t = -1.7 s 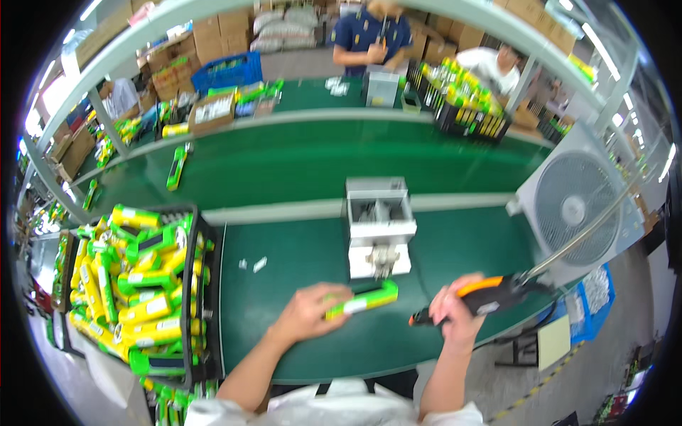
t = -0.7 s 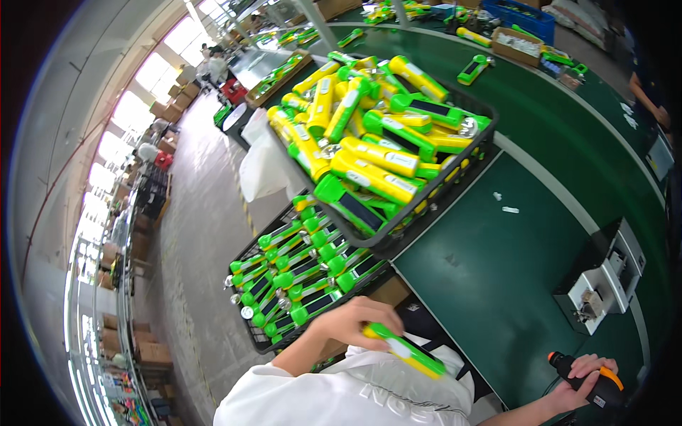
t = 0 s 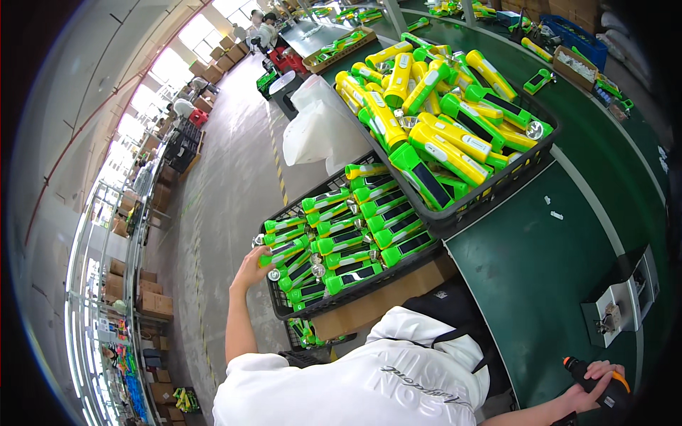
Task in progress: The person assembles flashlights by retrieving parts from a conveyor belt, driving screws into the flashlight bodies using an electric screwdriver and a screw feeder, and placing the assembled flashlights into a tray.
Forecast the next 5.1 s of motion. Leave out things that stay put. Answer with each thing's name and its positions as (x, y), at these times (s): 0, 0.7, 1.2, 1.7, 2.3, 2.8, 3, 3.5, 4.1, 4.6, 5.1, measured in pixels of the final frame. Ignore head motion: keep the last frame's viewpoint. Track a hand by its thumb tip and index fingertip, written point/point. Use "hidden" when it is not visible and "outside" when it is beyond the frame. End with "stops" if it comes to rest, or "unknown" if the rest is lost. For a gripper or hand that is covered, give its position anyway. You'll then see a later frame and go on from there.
black and orange electric screwdriver: (599, 386) (597, 393) (590, 411) outside (604, 414) (609, 395) hidden hidden (639, 357) hidden (634, 351)
green and yellow flashlight: (538, 81) (538, 81) (538, 81) (542, 91) (565, 71) (633, 171) (591, 330) (564, 315) (562, 306) (566, 305) (568, 304)
left hand: (273, 265)/(269, 252) (323, 230)/(316, 223) (540, 106)/(543, 95) (531, 109)/(539, 99) (564, 72)/(563, 62) (637, 164)/(637, 130) (563, 359)/(596, 361) (549, 344)/(580, 341) (553, 337)/(574, 326) (561, 338)/(576, 328) (562, 336)/(574, 322)
right hand: (610, 369)/(612, 368) (603, 377)/(610, 375) (599, 392)/(603, 394) (586, 419)/(588, 425) (612, 392)/(614, 401) (612, 373)/(620, 376) unknown

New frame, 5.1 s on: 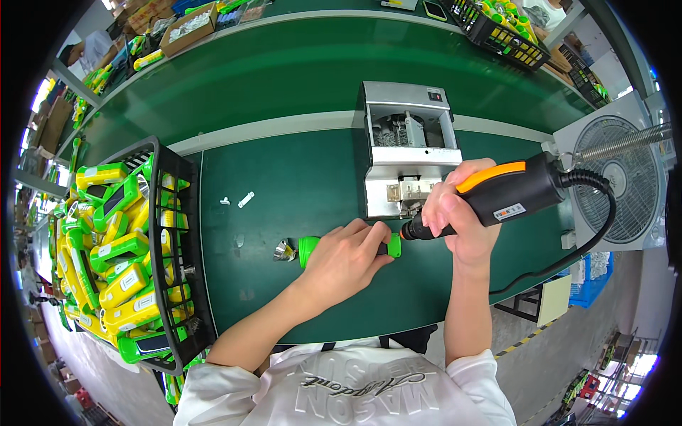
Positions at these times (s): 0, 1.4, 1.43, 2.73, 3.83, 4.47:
black and orange electric screwdriver: (490, 197) (522, 227) (519, 224) (510, 175) (511, 194) (492, 237)
right hand: (442, 198)/(455, 177) (502, 208)/(517, 191) (503, 203)/(519, 189) (472, 160)/(483, 145) (467, 187)/(480, 168) (451, 230)/(465, 214)

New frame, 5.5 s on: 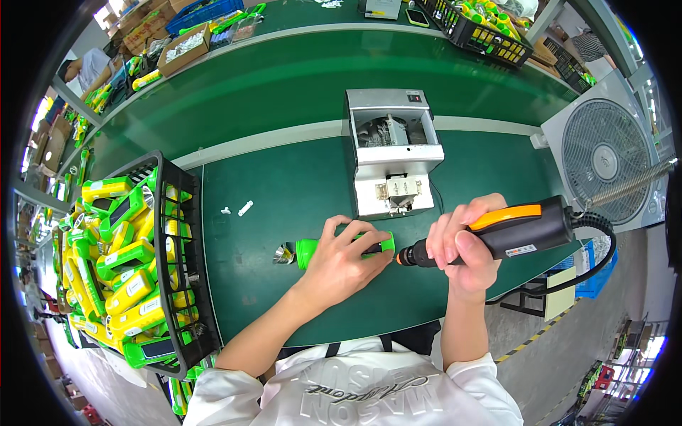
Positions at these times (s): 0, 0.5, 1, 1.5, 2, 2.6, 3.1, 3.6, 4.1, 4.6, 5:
black and orange electric screwdriver: (496, 234) (499, 251) (494, 242) (485, 238) (494, 251) (476, 260) (498, 241) (485, 251) (474, 248) (438, 242) (489, 245)
left hand: (383, 264)/(386, 257) (387, 263)/(386, 255) (381, 254)/(385, 241) (382, 256)/(385, 241) (385, 263)/(382, 253) (385, 268)/(383, 260) (380, 253)/(387, 238) (380, 259)/(387, 243) (386, 256)/(394, 232) stops
right hand: (461, 236)/(470, 215) (461, 248)/(474, 226) (452, 237)/(468, 217) (443, 236)/(456, 216) (458, 250)/(472, 227) (432, 259)/(452, 242) (465, 239)/(477, 220) (451, 247)/(465, 225) (426, 245)/(443, 228) (397, 243)/(410, 231) (443, 247)/(461, 226)

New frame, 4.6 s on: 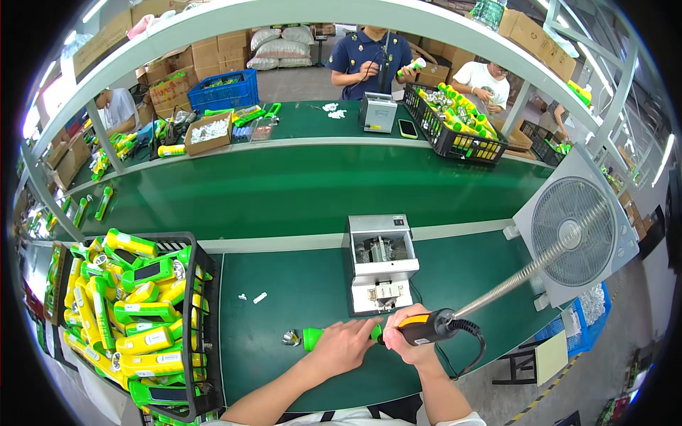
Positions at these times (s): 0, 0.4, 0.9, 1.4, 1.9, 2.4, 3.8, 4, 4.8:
black and orange electric screwdriver: (418, 329) (456, 327) (460, 304) (448, 302) (430, 255) (428, 240) (413, 312) (411, 320) (458, 314)
green and yellow flashlight: (343, 337) (345, 336) (341, 338) (344, 337) (360, 336) (368, 333) (355, 334) (358, 333) (369, 332)
left hand: (373, 342)/(379, 320) (374, 343)/(382, 322) (325, 354)/(334, 333) (323, 351)/(334, 332) (344, 349)/(351, 332) (353, 347)/(357, 331) (356, 344)/(362, 330) stops
right hand: (385, 331)/(396, 322) (420, 331)/(433, 316) (444, 293)/(456, 282) (412, 293)/(428, 281) (396, 257)/(404, 247) (399, 245)/(407, 236) (376, 317)/(387, 304) (366, 328)/(379, 314) (438, 308)/(450, 294)

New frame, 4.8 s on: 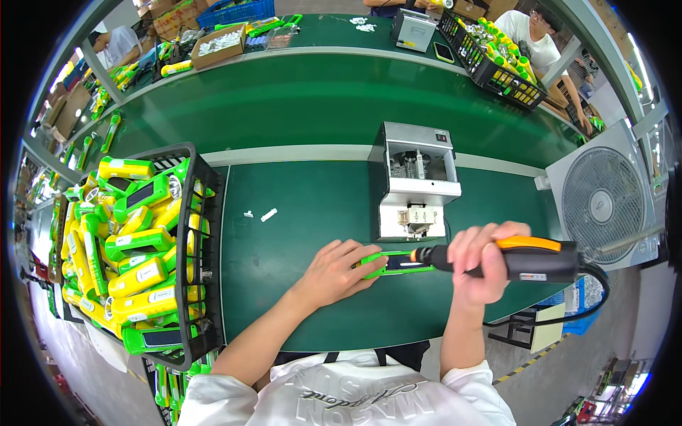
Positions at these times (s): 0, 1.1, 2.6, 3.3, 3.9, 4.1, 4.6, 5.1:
black and orange electric screwdriver: (503, 259) (482, 176) (423, 226) (476, 257) (493, 270) (489, 268) (476, 264) (487, 275)
green and yellow flashlight: (388, 263) (390, 264) (379, 266) (382, 262) (311, 365) (251, 401) outside outside
left hand: (373, 278)/(382, 262) (374, 278)/(387, 264) (374, 280)/(388, 268) (373, 277)/(379, 264) (310, 379)/(301, 368) (260, 411)/(246, 404) outside outside
right hand: (482, 247)/(497, 233) (440, 174)/(450, 164) (384, 235)/(396, 222) (439, 254)/(455, 240) (487, 256)/(490, 246) (486, 253)/(488, 250) (483, 258)/(481, 245) (475, 267)/(481, 251)

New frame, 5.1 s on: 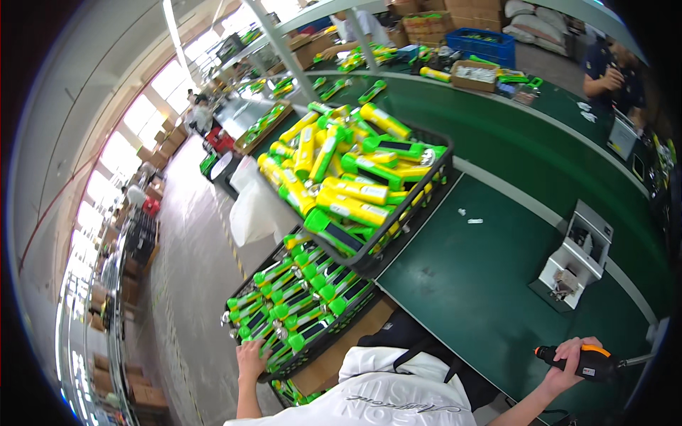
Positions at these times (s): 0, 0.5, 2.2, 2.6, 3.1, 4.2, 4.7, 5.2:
black and orange electric screwdriver: (578, 360) (581, 374) (611, 335) (605, 322) (617, 260) (581, 310) (574, 322) (613, 317)
green and yellow flashlight: (392, 146) (392, 146) (511, 304) (503, 298) stops
left hand: (269, 350)/(262, 341) (388, 168)/(391, 148) (518, 334)/(545, 316) (512, 324)/(530, 311) (515, 326)/(528, 311) (518, 322)/(531, 301) (514, 324)/(529, 304) (516, 322)/(530, 308)
right hand: (575, 346)/(586, 339) (580, 357)/(589, 352) (612, 315)/(622, 312) (597, 297)/(610, 297) (595, 250)/(605, 243) (555, 295)/(570, 292) (552, 308)/(567, 301) (608, 297)/(620, 293)

